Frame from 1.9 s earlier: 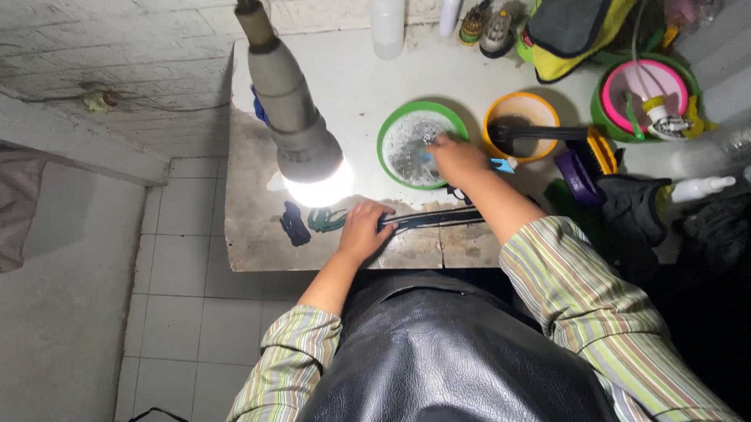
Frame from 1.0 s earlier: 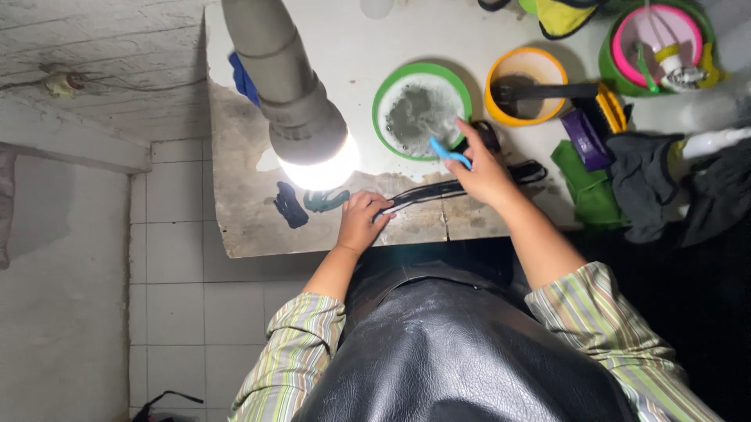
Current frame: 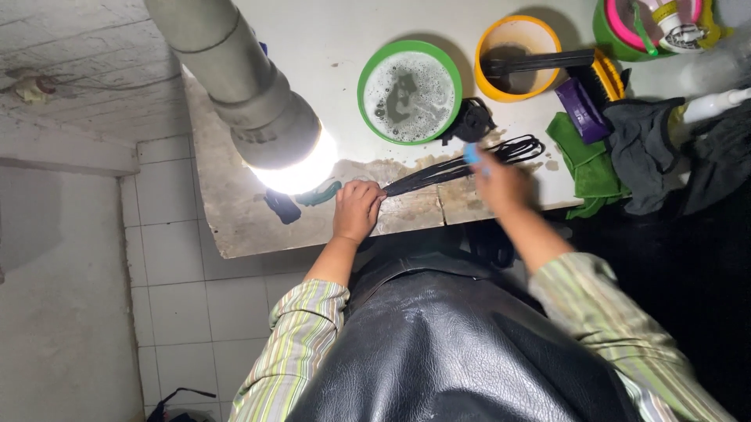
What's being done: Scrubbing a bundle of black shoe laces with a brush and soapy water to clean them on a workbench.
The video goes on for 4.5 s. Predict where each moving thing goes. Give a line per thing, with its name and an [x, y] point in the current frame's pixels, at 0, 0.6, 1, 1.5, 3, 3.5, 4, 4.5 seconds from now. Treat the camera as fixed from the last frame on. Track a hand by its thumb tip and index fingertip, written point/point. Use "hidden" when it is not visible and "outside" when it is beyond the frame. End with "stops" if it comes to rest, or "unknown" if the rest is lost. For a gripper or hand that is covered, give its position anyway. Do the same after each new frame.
blue scrubbing brush: [474, 157] [492, 161] [498, 160] [501, 155] [471, 160] [451, 162] [427, 168] [415, 177]
right hand: [478, 175]/[476, 147] [481, 177]/[483, 151] [497, 170]/[501, 151] [501, 167]/[504, 150] [475, 173]/[474, 157] [456, 182]/[457, 166] [444, 183]/[441, 169] [424, 191]/[423, 181]

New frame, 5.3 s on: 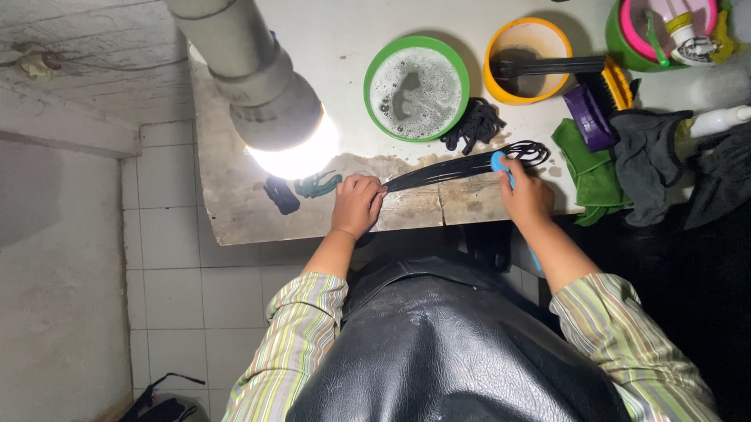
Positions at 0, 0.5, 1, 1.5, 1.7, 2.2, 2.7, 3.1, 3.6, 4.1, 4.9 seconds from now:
blue scrubbing brush: [500, 164] [490, 164] [489, 159] [478, 156] [394, 185] [396, 187] [398, 181] [396, 186] [397, 191] [396, 189] [505, 145]
right hand: [502, 177]/[502, 162] [491, 175]/[491, 160] [491, 172]/[492, 157] [480, 170]/[481, 156] [402, 198]/[398, 185] [406, 201]/[402, 187] [411, 196]/[403, 180] [408, 204]/[405, 191] [405, 204]/[402, 193] [403, 202]/[400, 188] [506, 160]/[509, 143]

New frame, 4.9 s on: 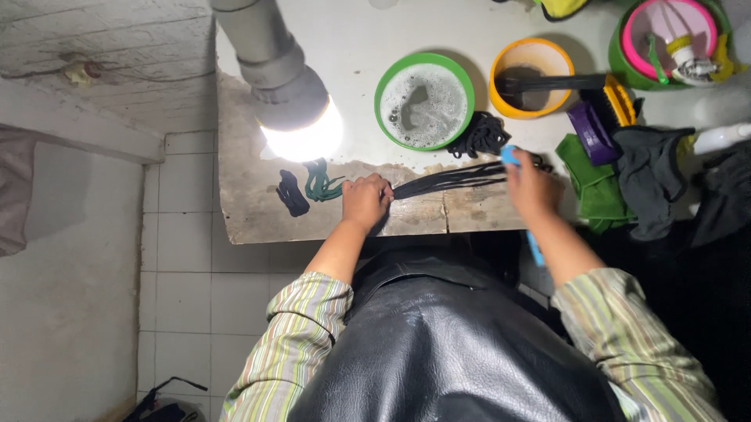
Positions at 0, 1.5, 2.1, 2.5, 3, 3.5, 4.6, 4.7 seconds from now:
blue scrubbing brush: [510, 157] [488, 169] [423, 184] [496, 171] [493, 167] [483, 170] [441, 157] [429, 141]
long bundle of black shoelaces: [467, 177] [463, 177] [468, 174] [464, 177] [463, 178] [462, 177] [441, 181] [437, 181]
right hand: [511, 171]/[514, 155] [488, 181]/[490, 166] [433, 199]/[434, 187] [496, 181]/[498, 168] [494, 181]/[494, 166] [484, 183]/[485, 167] [448, 168]/[446, 151] [437, 154]/[433, 139]

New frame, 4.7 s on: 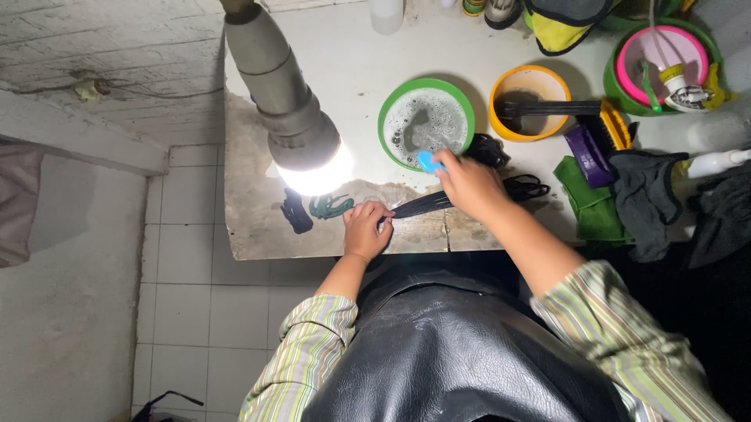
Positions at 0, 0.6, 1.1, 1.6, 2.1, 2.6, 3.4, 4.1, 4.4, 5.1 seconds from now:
blue scrubbing brush: [431, 163] [466, 136] [452, 132] [404, 214] [401, 209] [404, 211] [478, 188] [403, 214] [473, 188] [410, 209]
long bundle of black shoelaces: [439, 200] [450, 198] [456, 198] [470, 195] [471, 193] [470, 195] [461, 197] [469, 195] [456, 197] [462, 195]
right hand: [439, 175]/[435, 160] [428, 136]/[426, 141] [433, 130]/[432, 130] [409, 223]/[401, 209] [408, 219]/[399, 204] [413, 225]/[408, 209] [481, 204]/[481, 183] [424, 221]/[422, 207] [474, 202]/[479, 190] [418, 221]/[417, 207]

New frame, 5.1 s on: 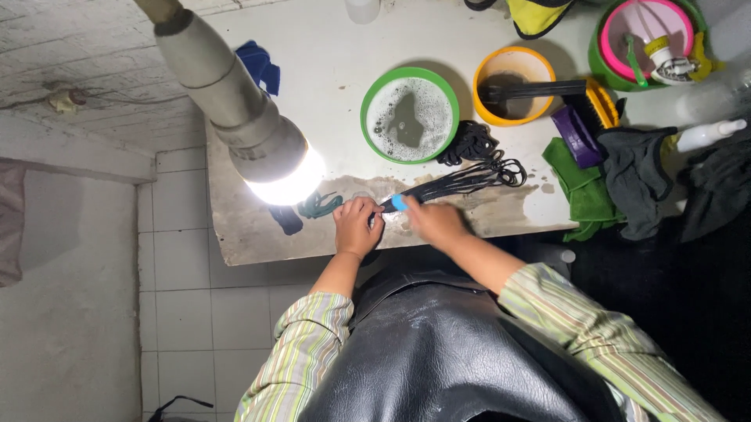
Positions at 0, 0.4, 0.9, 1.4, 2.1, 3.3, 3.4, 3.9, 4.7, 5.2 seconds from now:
blue scrubbing brush: [400, 203] [457, 178] [401, 201] [426, 198] [480, 171] [444, 192] [443, 185] [497, 170] [517, 159] [486, 171]
long bundle of black shoelaces: [452, 184] [443, 192] [452, 184] [458, 181] [448, 190] [432, 204] [434, 197] [443, 182] [461, 199] [456, 201]
left hand: [378, 216]/[379, 214] [386, 220]/[384, 212] [388, 217]/[386, 203] [387, 209]/[384, 203] [380, 223]/[378, 221] [420, 209]/[419, 197] [434, 206]/[426, 195] [414, 222]/[415, 190] [410, 227]/[406, 207] [399, 227]/[397, 211]
right hand: [409, 214]/[407, 200] [459, 190]/[462, 179] [408, 211]/[405, 200] [431, 208]/[428, 192] [481, 185]/[480, 169] [429, 217]/[425, 167] [441, 199]/[438, 185] [473, 169]/[470, 160] [502, 177]/[518, 153] [476, 187]/[492, 157]

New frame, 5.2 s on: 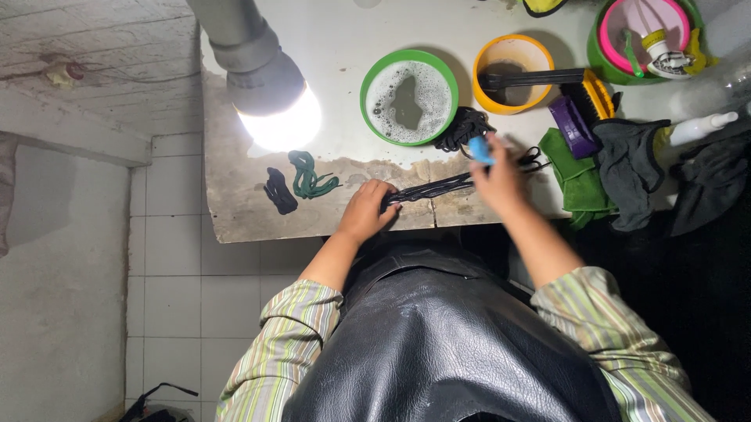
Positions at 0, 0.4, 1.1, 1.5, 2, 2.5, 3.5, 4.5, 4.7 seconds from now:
blue scrubbing brush: [482, 152] [406, 192] [433, 184] [403, 194] [400, 202] [406, 194] [400, 195] [409, 195] [502, 169]
long bundle of black shoelaces: [452, 184] [468, 178] [466, 177] stops
left hand: [395, 208]/[393, 192] [390, 209]/[389, 205] [386, 206]/[388, 203] stops
right hand: [472, 168]/[489, 139] [415, 202]/[402, 185] [441, 197]/[436, 182] [413, 205]/[406, 191] [420, 208]/[414, 194] [417, 206]/[408, 194] [412, 207]/[403, 192] [421, 207]/[414, 195] [502, 179]/[501, 162]

